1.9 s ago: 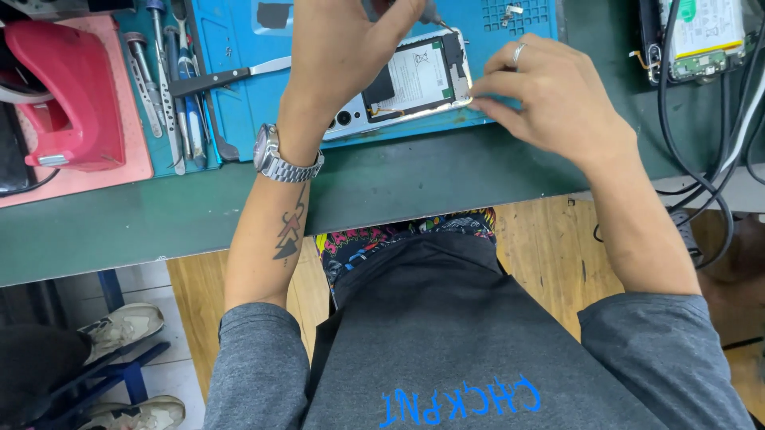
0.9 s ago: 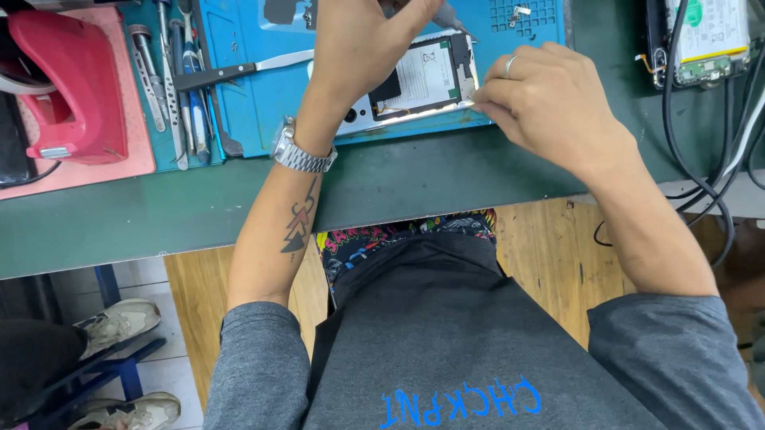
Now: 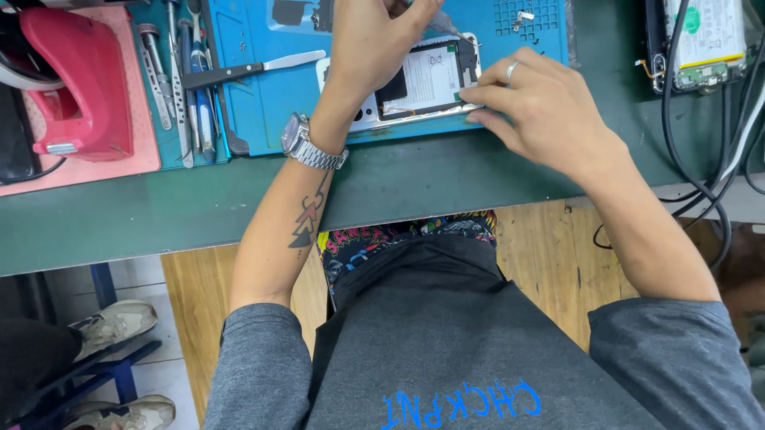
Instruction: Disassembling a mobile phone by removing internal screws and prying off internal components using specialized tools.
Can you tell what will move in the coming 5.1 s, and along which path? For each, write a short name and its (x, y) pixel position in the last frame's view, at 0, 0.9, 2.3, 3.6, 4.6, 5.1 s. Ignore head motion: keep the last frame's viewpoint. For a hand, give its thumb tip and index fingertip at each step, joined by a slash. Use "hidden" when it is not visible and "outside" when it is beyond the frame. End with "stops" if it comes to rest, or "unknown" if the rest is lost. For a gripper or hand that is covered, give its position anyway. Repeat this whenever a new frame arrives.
dark precision screwdriver: (438, 20) (439, 21) hidden hidden hidden (448, 68)
opened white smartphone: (402, 82) (402, 83) (378, 70) (360, 78) (354, 79) (444, 115)
left hand: outside/(414, 15) outside/(418, 16) (511, 86)/(513, 79) (503, 76)/(517, 36) (500, 52)/(497, 41) (473, 51)/(455, 43)
right hand: (471, 111)/(468, 95) (491, 103)/(485, 110) (496, 110)/(507, 120) (492, 107)/(491, 120) (481, 102)/(496, 106) (483, 92)/(503, 111)

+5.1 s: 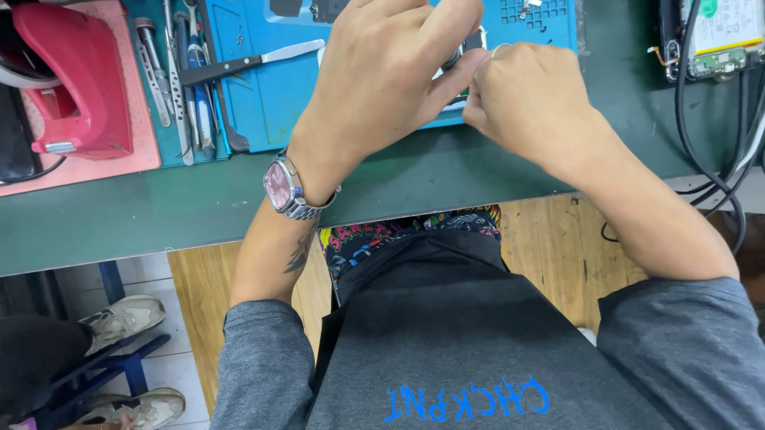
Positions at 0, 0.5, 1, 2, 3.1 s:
dark precision screwdriver: (452, 57) (444, 52) (452, 51) (466, 48) hidden
opened white smartphone: (447, 107) (447, 77) (359, 70) (438, 67) (362, 56)
left hand: (478, 39)/(459, 31) (478, 42)/(454, 38) (514, 52)/(499, 50) (492, 47)/(477, 35) (505, 69)/(487, 66)
right hand: (488, 82)/(508, 101) (531, 68)/(543, 76) (502, 93)/(506, 80) (499, 85)/(497, 96) (502, 90)/(500, 92)

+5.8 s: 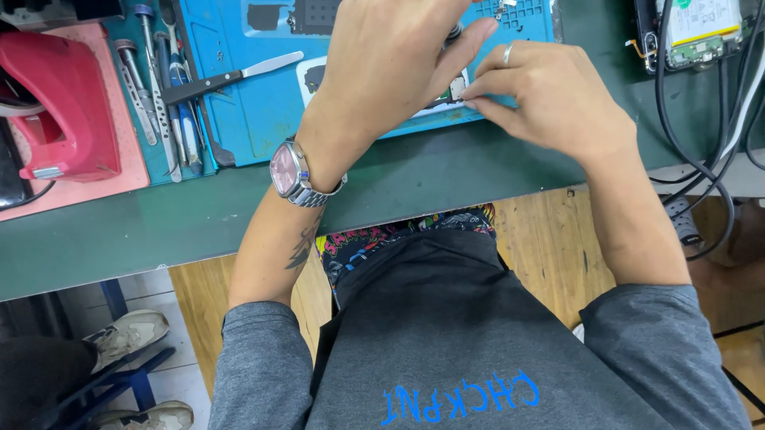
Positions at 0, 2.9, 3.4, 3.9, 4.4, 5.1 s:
dark precision screwdriver: (452, 32) (420, 41) (425, 38) (429, 35) stops
opened white smartphone: (412, 90) (385, 80) stops
left hand: (489, 18)/outside outside/(399, 22) unknown
right hand: (474, 95)/(471, 98) (474, 49)/(472, 53) (471, 85)/(474, 59) (462, 86)/(470, 57) (462, 77)/(469, 57) (469, 73)/(467, 47)

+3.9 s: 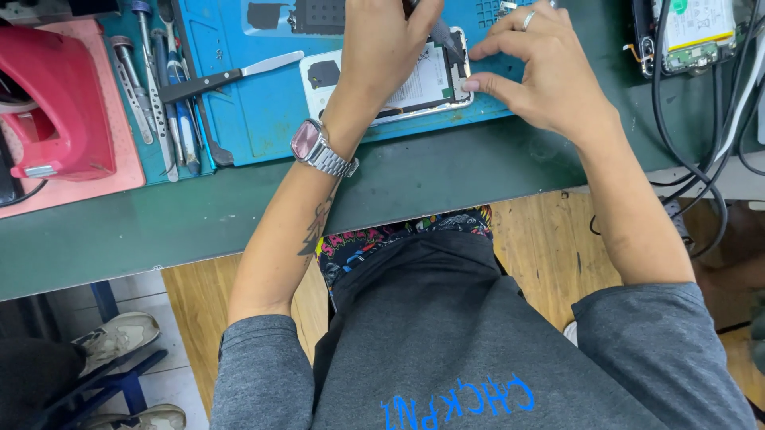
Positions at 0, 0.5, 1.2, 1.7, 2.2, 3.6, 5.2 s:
right hand: (465, 87)/(473, 57) (464, 78)/(472, 58) (471, 74)/(469, 48) (472, 69)/(470, 68) (497, 62)/(488, 79) (507, 83)/(492, 40) (477, 79)/(488, 81)

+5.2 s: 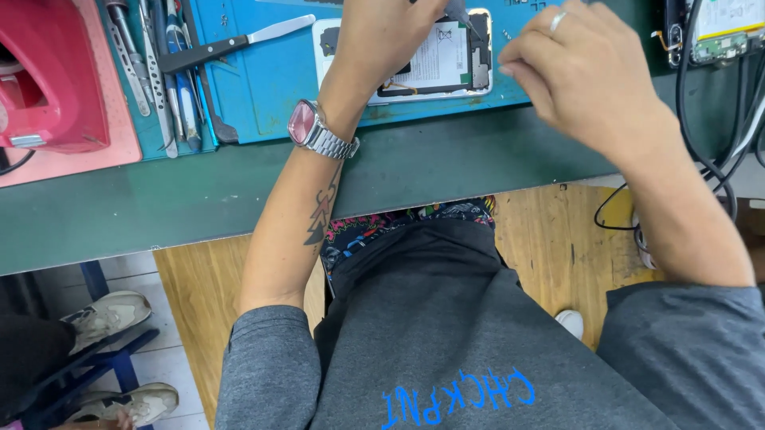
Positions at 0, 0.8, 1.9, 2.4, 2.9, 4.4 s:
dark precision screwdriver: hidden (455, 10) hidden (231, 35) (250, 31) hidden
opened white smartphone: (404, 57) (407, 59) (403, 56) (380, 61) (385, 58) (377, 45)
right hand: (501, 62)/(513, 65) (497, 73)/(514, 67) (482, 87)/(481, 71) (368, 116)/(359, 46) (364, 107)/(367, 58) (356, 101)/(349, 18)

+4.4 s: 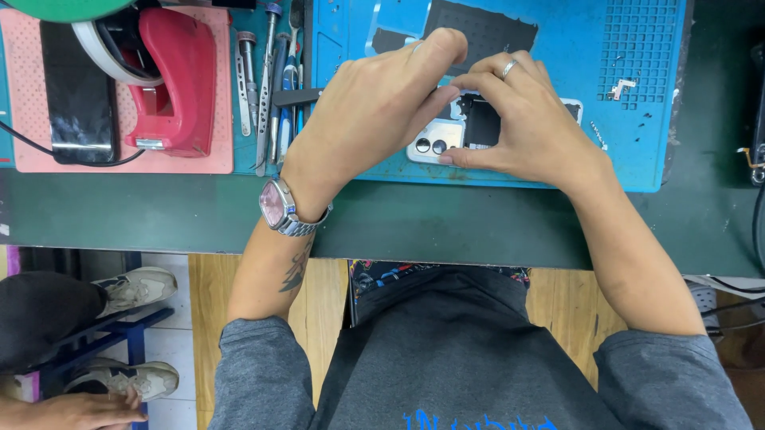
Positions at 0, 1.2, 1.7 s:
opened white smartphone: (488, 129) (500, 144) (500, 144)
left hand: (455, 83)/(446, 68) (485, 64)/(459, 58) (439, 87)/(467, 17)
right hand: (442, 160)/(452, 88) (437, 100)/(443, 41) (478, 43)/(468, 36)

